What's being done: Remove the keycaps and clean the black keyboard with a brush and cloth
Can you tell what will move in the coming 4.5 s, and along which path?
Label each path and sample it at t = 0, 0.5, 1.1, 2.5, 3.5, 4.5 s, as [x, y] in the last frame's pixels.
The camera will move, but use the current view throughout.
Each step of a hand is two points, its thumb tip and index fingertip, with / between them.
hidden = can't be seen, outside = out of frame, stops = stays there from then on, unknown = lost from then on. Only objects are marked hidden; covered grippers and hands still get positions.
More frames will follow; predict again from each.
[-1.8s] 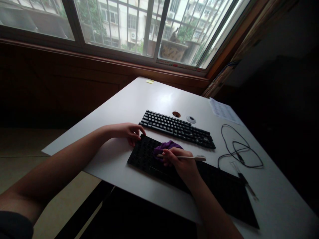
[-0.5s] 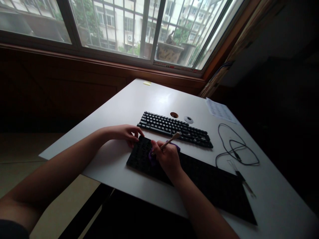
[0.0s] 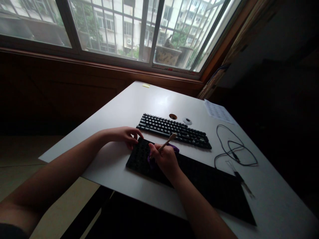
right hand: [151, 145]/[155, 158] [151, 144]/[156, 157] [151, 144]/[154, 157] [146, 148]/[151, 158] [148, 143]/[149, 153] [147, 144]/[149, 155]

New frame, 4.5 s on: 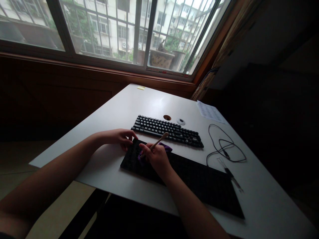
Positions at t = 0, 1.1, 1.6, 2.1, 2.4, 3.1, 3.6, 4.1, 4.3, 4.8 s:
right hand: [141, 145]/[143, 156] [146, 144]/[149, 155] [143, 146]/[148, 157] [146, 143]/[149, 154] [142, 147]/[143, 152] [141, 147]/[145, 152] [144, 147]/[143, 152] [143, 145]/[144, 149] [142, 146]/[144, 153] [141, 148]/[143, 154]

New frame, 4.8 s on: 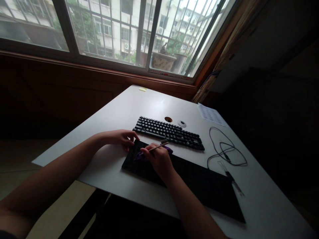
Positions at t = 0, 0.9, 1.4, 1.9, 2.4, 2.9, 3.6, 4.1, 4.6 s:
purple cloth: [141, 156] [142, 152] [148, 147] [148, 149] [151, 155] [165, 164] [162, 163] [163, 165] [164, 167]
white toothbrush: [154, 149] [150, 151] [150, 152] [155, 152] [177, 170] [209, 181] [199, 178] [203, 188] [200, 184]
right hand: [143, 149]/[144, 155] [139, 154]/[140, 159] [139, 156]/[141, 162] [145, 158]/[146, 165] [162, 172]/[162, 179] [189, 181]/[186, 189] [182, 179]/[179, 185] [183, 182]/[179, 186] [183, 179]/[180, 190]

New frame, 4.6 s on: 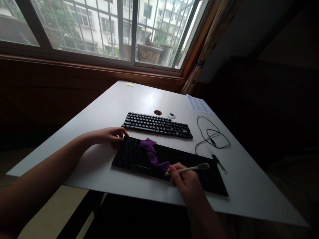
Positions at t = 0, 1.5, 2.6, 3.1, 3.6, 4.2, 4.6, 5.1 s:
purple cloth: [154, 158] [156, 159] [159, 161] [163, 163] [163, 162] [168, 164] [168, 164] [172, 166]
white toothbrush: [187, 169] [188, 160] [203, 176] [206, 175] [216, 185] [227, 192] [227, 190] [231, 189]
right hand: [171, 167]/[170, 177] [176, 157]/[173, 167] [184, 174]/[179, 176] [187, 173]/[182, 176] [195, 180]/[189, 179] [204, 185]/[198, 184] [204, 183]/[200, 184] [210, 184]/[205, 184]

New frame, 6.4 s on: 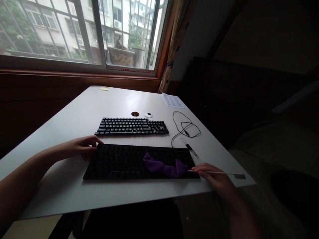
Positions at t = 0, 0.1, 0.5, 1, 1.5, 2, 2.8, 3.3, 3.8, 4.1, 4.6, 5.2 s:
purple cloth: [165, 168] [170, 170] [166, 168] [165, 169] [167, 169] [168, 170] [166, 169] [167, 169] [168, 169] [167, 169] [166, 169] [173, 171]
white toothbrush: [216, 173] [225, 175] [211, 172] [210, 171] [218, 174] [220, 174] [209, 166] [206, 164] [209, 166] [213, 169] [204, 170] [225, 172]
right hand: [198, 172]/[195, 174] [205, 172]/[201, 173] [193, 171]/[190, 173] [191, 171]/[187, 171] [197, 172]/[194, 173] [200, 172]/[196, 172] [190, 167]/[189, 171] [192, 165]/[190, 169] [190, 167]/[190, 167] [195, 167]/[194, 166] [188, 168]/[186, 170] [209, 166]/[205, 169]

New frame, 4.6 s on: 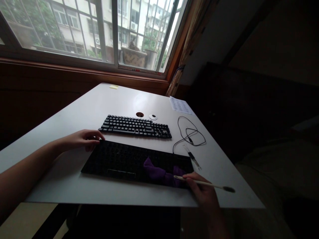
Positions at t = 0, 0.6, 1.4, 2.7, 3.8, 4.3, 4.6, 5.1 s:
purple cloth: [163, 175] [172, 178] [174, 179] [174, 177] [215, 154] [191, 166] stops
white toothbrush: [204, 183] [228, 188] [231, 191] [221, 190] [243, 170] [222, 186] [227, 193] [218, 178]
right hand: [188, 178]/[185, 180] [210, 179]/[206, 182] [214, 180]/[208, 183] [204, 177]/[200, 175] [227, 158]/[228, 154] [208, 172]/[204, 165] [211, 175]/[204, 172] [202, 167]/[201, 177]

